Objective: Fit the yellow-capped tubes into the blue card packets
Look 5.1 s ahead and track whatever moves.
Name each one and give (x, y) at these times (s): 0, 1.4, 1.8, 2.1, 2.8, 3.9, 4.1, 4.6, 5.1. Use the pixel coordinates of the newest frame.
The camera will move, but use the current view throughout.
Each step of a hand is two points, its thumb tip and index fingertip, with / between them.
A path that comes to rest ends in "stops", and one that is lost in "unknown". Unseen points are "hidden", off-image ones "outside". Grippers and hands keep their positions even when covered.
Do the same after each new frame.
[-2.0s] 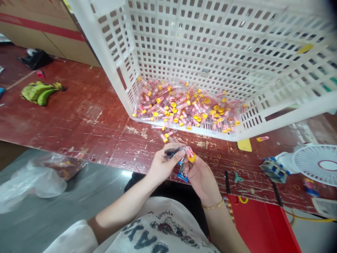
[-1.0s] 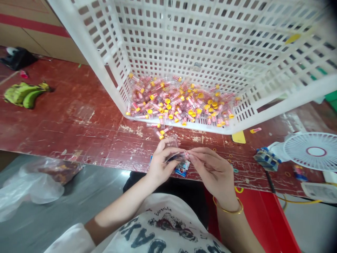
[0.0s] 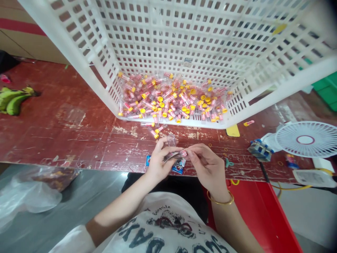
stack of blue card packets: (171, 156) (183, 148) (184, 150) (183, 149) (180, 162) (175, 155) (176, 157) (180, 164) (174, 157)
yellow-capped pink tube: (183, 153) (193, 148) (195, 148) (194, 147) (190, 159) (200, 155) (199, 164) (199, 145) (191, 158)
left hand: (178, 155)/(183, 150) (191, 148)/(195, 144) (189, 149)/(193, 144) (186, 148)/(191, 144) (184, 161)/(191, 155) (185, 154)/(186, 156) (186, 156)/(187, 159) (194, 168)/(194, 168) (177, 144)/(182, 145)
right hand: (190, 154)/(186, 155) (214, 146)/(212, 144) (200, 148)/(197, 149) (199, 150)/(194, 149) (191, 157)/(188, 159) (200, 147)/(203, 150) (199, 151)/(200, 154) (204, 142)/(206, 143) (189, 169)/(194, 168)

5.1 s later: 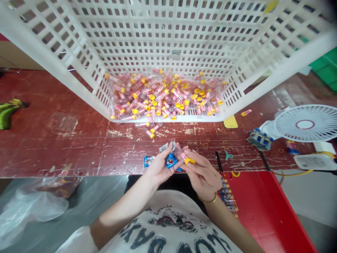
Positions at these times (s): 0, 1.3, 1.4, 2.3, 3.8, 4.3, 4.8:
stack of blue card packets: (170, 157) (169, 156) (171, 158) (173, 159) (184, 162) (181, 185) (185, 178)
yellow-capped pink tube: (186, 157) (199, 142) (195, 145) (203, 144) (206, 159) (263, 225) hidden
blue card packet: hidden hidden hidden (185, 164) (201, 164) (258, 222) hidden
left hand: (172, 143)/(177, 144) (178, 156)/(181, 153) (181, 159)/(184, 156) (191, 172)/(188, 166) (198, 164)/(197, 164) (191, 187)/(190, 185) (195, 180)/(193, 178)
right hand: (185, 168)/(188, 168) (194, 141)/(197, 140) (191, 144)/(197, 143) (203, 137)/(210, 139) (216, 162)/(217, 161) (267, 215)/(262, 218) (249, 208)/(256, 213)

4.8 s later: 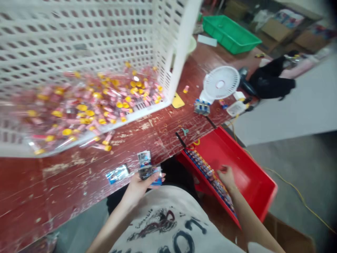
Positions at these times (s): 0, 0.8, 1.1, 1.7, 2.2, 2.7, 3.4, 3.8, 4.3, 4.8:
stack of blue card packets: (150, 175) (93, 184) (83, 188) (117, 168) (121, 163) (128, 163) (126, 162) (126, 162) (129, 162) (130, 165)
yellow-capped pink tube: (103, 147) (106, 148) (105, 145) (127, 146) (134, 150) (136, 154) (139, 152) (142, 155) (140, 153) (143, 158)
blue card packet: hidden hidden hidden (132, 166) (131, 173) (134, 172) (136, 166) (139, 166) (138, 161) (138, 170)
left hand: (158, 172)/(160, 170) (100, 177)/(109, 174) (97, 179)/(103, 178) (134, 167)/(134, 162) (133, 157)/(140, 155) (133, 154)/(144, 157) (135, 155)/(141, 151) (137, 155)/(143, 151) (133, 158)/(138, 155) (139, 164)/(144, 160)
right hand: (214, 165)/(219, 166) (108, 152)/(103, 151) (104, 149)/(101, 146) (127, 146)/(130, 142) (131, 145)/(135, 144) (134, 147)/(137, 147) (135, 178)/(135, 150) (137, 178)/(136, 152) (137, 175)/(134, 152) (144, 148)/(149, 148)

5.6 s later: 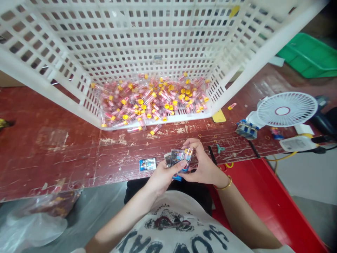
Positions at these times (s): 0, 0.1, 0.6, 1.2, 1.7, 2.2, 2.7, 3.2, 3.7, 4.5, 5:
stack of blue card packets: (174, 160) (174, 160) (173, 160) (196, 176) (186, 175) (152, 160) (158, 154) (161, 153) (166, 151) (173, 154) (174, 155)
yellow-capped pink tube: (187, 155) (187, 155) (186, 155) (267, 217) hidden hidden hidden hidden hidden hidden hidden
blue card packet: (184, 164) (184, 164) (183, 163) (261, 217) hidden hidden hidden hidden hidden hidden hidden
yellow-capped pink tube: (155, 130) (155, 130) (155, 130) (155, 130) (155, 130) (152, 132) (180, 135) (175, 142) (182, 148) (188, 153) (189, 153)
blue card packet: hidden hidden hidden hidden hidden hidden hidden (172, 157) (177, 156) (186, 159) (186, 160)
left hand: (186, 162)/(187, 161) (186, 162)/(187, 161) (186, 163)/(186, 160) (206, 175)/(204, 172) (195, 175)/(193, 176) (157, 154)/(160, 156) (166, 153)/(168, 154) (174, 159)/(170, 156) (180, 150)/(181, 151) (188, 158)/(186, 153) (189, 158)/(187, 154)
right hand: (182, 172)/(186, 152) (182, 172)/(186, 152) (182, 175)/(189, 154) (269, 203)/(271, 211) (254, 196)/(256, 196) (155, 132)/(150, 131) (180, 133)/(183, 130) (175, 144)/(178, 138) (171, 166)/(180, 145) (181, 168)/(190, 150) (187, 162)/(192, 151)

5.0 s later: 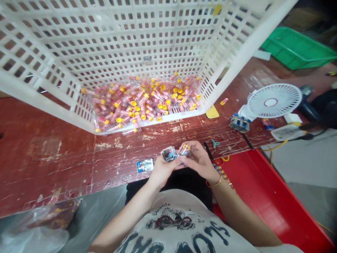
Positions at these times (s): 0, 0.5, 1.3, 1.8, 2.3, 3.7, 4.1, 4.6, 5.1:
stack of blue card packets: (168, 154) (180, 166) (150, 157) (153, 153) (152, 155) (162, 153) (176, 155) (177, 160) (168, 160)
yellow-capped pink tube: (184, 150) (255, 214) hidden hidden hidden hidden hidden hidden hidden
blue card packet: (181, 157) (250, 214) hidden hidden hidden hidden hidden hidden hidden
yellow-capped pink tube: hidden hidden hidden (172, 131) (164, 136) (174, 147) (260, 187) hidden hidden
blue card packet: hidden hidden hidden hidden (162, 155) (170, 157) (255, 188) hidden hidden
left hand: (183, 155)/(182, 152) (190, 167)/(190, 165) (160, 156)/(159, 155) (160, 150)/(163, 153) (166, 156)/(165, 155) (174, 152)/(176, 152) (186, 156)/(186, 154) (186, 160)/(186, 157) (176, 160)/(177, 158)
right hand: (181, 160)/(185, 148) (254, 199)/(258, 208) (154, 120)/(153, 116) (178, 128)/(180, 124) (168, 133)/(168, 135) (169, 164)/(174, 148) (263, 183)/(263, 188) (250, 206)/(255, 212) (182, 145)/(177, 143)

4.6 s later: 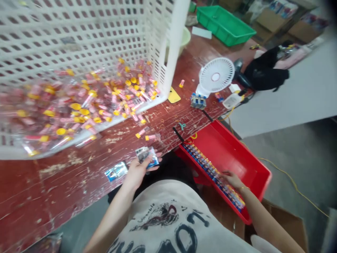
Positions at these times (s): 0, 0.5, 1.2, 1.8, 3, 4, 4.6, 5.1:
stack of blue card packets: (147, 157) (135, 160) (136, 159) (132, 158) (154, 160) (129, 165) (125, 161) (129, 156)
yellow-capped pink tube: (151, 138) (145, 138) (137, 137) (134, 152) (224, 158) hidden hidden hidden
blue card packet: hidden hidden (145, 159) (141, 163) (220, 160) hidden hidden hidden
yellow-capped pink tube: (141, 133) (141, 133) (141, 133) (141, 133) (141, 133) (137, 135) (139, 138) (142, 148)
left hand: (154, 154)/(156, 151) (143, 157)/(146, 155) (146, 158)/(148, 157) (143, 152)/(147, 149) (162, 156)/(164, 153) (137, 158)/(140, 157) (141, 160)/(139, 159) (136, 147)/(145, 149)
right hand: (219, 170)/(224, 173) (150, 140)/(144, 139) (147, 140)/(148, 133) (142, 156)/(143, 144) (224, 155)/(225, 158) (135, 137)/(126, 138) (133, 145)/(134, 139) (136, 164)/(136, 147)

